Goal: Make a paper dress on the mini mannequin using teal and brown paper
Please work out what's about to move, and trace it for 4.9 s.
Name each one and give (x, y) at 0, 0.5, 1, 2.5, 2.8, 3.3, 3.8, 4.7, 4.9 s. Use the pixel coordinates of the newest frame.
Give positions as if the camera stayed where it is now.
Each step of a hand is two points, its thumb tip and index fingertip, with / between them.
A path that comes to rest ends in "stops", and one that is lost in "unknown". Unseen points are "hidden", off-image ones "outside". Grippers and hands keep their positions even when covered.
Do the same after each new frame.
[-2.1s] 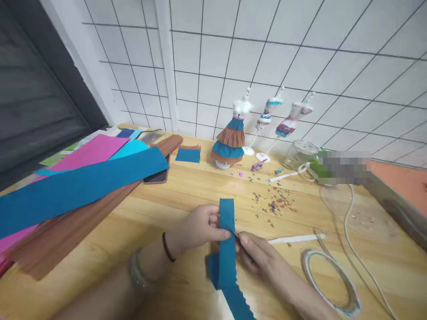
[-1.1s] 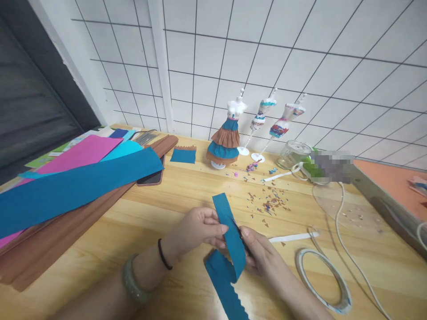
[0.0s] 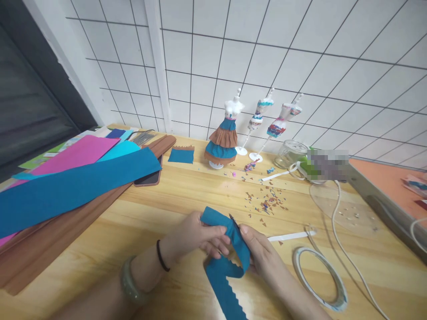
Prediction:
teal paper strip with zigzag edge: (243, 258) (238, 267) (228, 270) (222, 273) (223, 271) (223, 271) (225, 271) (239, 262) (240, 262)
small dark thread snips: (239, 230) (241, 234) (238, 243) (236, 248) (236, 249) (236, 248) (236, 247) (235, 233) (235, 232)
left hand: (236, 231)/(229, 237) (225, 218)/(218, 233) (226, 223)/(216, 231) (227, 234)/(223, 231) (226, 235)/(221, 232) (226, 235)/(222, 230) (227, 233)/(223, 229) (235, 239)/(228, 244) (234, 238)/(228, 242)
right hand: (238, 225)/(236, 247) (228, 239)/(226, 248) (236, 229)/(238, 256) (231, 234)/(232, 259) (231, 235)/(234, 261) (231, 234)/(235, 260) (232, 233)/(237, 260) (235, 228)/(234, 251) (235, 228)/(236, 252)

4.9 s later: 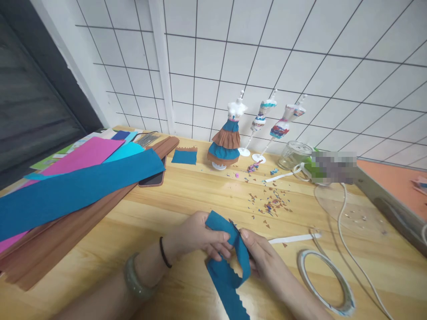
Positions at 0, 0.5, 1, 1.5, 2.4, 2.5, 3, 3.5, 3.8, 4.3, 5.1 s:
teal paper strip with zigzag edge: (244, 263) (243, 271) (232, 270) (230, 276) (231, 273) (231, 273) (238, 268) (231, 275) (229, 275) (228, 275) (231, 273)
small dark thread snips: (239, 233) (245, 234) (241, 242) (239, 247) (240, 248) (241, 248) (242, 246) (240, 248) stops
left hand: (238, 239)/(231, 243) (233, 231)/(227, 237) (229, 225)/(225, 233) (233, 233)/(226, 241) (232, 231)/(227, 241) (232, 231)/(226, 241) (234, 233)/(228, 242) (231, 240)/(230, 238) (232, 241)/(229, 242) (233, 241)/(227, 243) (233, 236)/(227, 242)
right hand: (239, 229)/(239, 252) (231, 239)/(237, 249) (239, 231)/(240, 256) (236, 234)/(241, 263) (234, 234)/(233, 261) (234, 233)/(231, 259) (237, 230)/(227, 256) (235, 234)/(232, 262) (235, 235)/(234, 263) stops

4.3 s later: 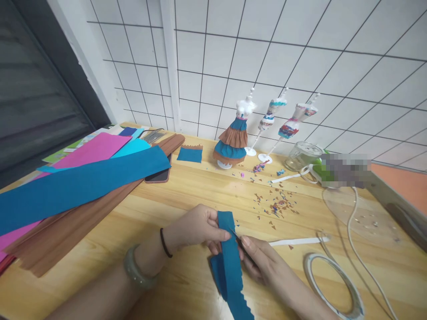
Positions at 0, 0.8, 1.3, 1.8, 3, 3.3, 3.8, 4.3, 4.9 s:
teal paper strip with zigzag edge: (234, 274) (237, 272) (247, 264) (250, 263) (235, 276) (234, 277) (233, 275) (233, 273) (239, 270)
small dark thread snips: (245, 249) (246, 248) (241, 233) (246, 232) (245, 247) stops
left hand: (239, 240)/(233, 241) (239, 234)/(233, 241) (241, 241)/(233, 247) (242, 241)/(233, 250) (239, 237)/(233, 238) stops
right hand: (240, 234)/(244, 261) (240, 233)/(243, 263) (241, 232)/(244, 257) (246, 230)/(242, 251) (242, 234)/(242, 261) (243, 235)/(243, 261) (242, 235)/(244, 262) (241, 234)/(245, 263) (241, 233)/(237, 260)

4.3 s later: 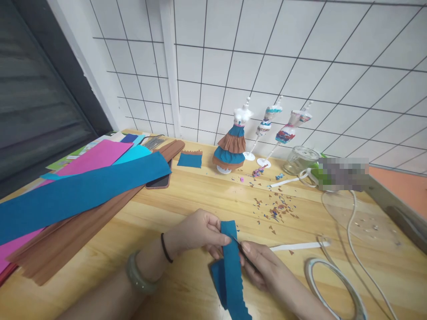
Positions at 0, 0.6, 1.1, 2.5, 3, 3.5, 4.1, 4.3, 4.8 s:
teal paper strip with zigzag edge: (234, 279) (239, 276) (242, 276) (242, 279) (233, 281) (228, 283) stops
small dark thread snips: (245, 253) (245, 252) (247, 252) (248, 240) (245, 250) (242, 252) stops
left hand: (239, 243)/(233, 246) (240, 241)/(233, 245) (240, 241)/(234, 246) (236, 233)/(231, 241) (235, 239)/(228, 226) (233, 245)/(235, 229) (232, 245)/(233, 231) stops
right hand: (241, 239)/(245, 269) (241, 238)/(237, 266) (243, 239)/(233, 265) (235, 247)/(233, 253) (244, 237)/(236, 259) (241, 240)/(235, 265) stops

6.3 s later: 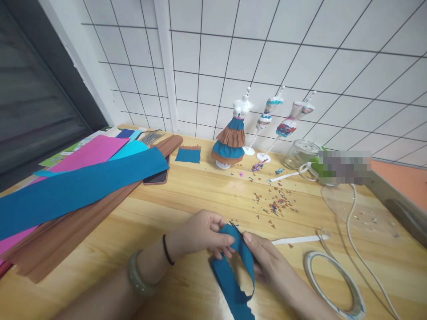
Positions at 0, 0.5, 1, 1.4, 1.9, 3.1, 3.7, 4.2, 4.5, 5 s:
teal paper strip with zigzag edge: (250, 268) (250, 265) (248, 276) (240, 279) (234, 280) (234, 284) (236, 284) (238, 284) (242, 283) (253, 272)
small dark thread snips: (240, 234) (242, 232) (247, 235) (245, 245) (243, 248) (239, 252) (240, 251) (241, 250) (241, 249) (239, 241)
left hand: (242, 243)/(233, 243) (242, 237)/(234, 240) (238, 228)/(230, 235) (237, 236)/(231, 238) (239, 238)/(227, 242) (236, 253)/(226, 256) (239, 246)/(227, 252) (238, 250)/(230, 252) (239, 245)/(231, 253) (241, 247)/(231, 256)
right hand: (240, 232)/(234, 257) (242, 229)/(238, 255) (235, 242)/(233, 249) (243, 232)/(239, 257) (243, 236)/(241, 262) (235, 243)/(243, 269) (237, 241)/(244, 269) (237, 239)/(244, 267) (237, 238)/(245, 266) (238, 237)/(234, 263)

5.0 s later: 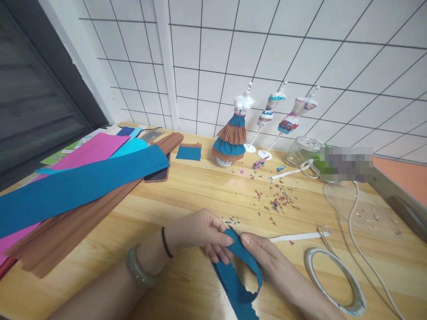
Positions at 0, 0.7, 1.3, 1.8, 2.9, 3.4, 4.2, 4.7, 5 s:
teal paper strip with zigzag edge: (254, 268) (252, 274) (235, 278) (233, 281) (233, 281) (234, 280) (252, 269) (255, 269) (255, 266)
small dark thread snips: (240, 237) (247, 234) (246, 241) (243, 245) (242, 243) (243, 243) (241, 229) (241, 229) (247, 227)
left hand: (242, 243)/(232, 252) (240, 239)/(230, 246) (238, 236)/(232, 242) (239, 238)/(230, 246) (241, 236)/(231, 246) (242, 235)/(232, 246) (245, 239)/(232, 252) (246, 243)/(231, 252) (244, 238)/(230, 247)
right hand: (239, 234)/(235, 259) (236, 237)/(239, 251) (245, 232)/(239, 255) (242, 234)/(241, 259) (240, 233)/(243, 260) (240, 232)/(245, 257) (242, 227)/(234, 254) (242, 229)/(234, 254) (244, 226)/(238, 247)

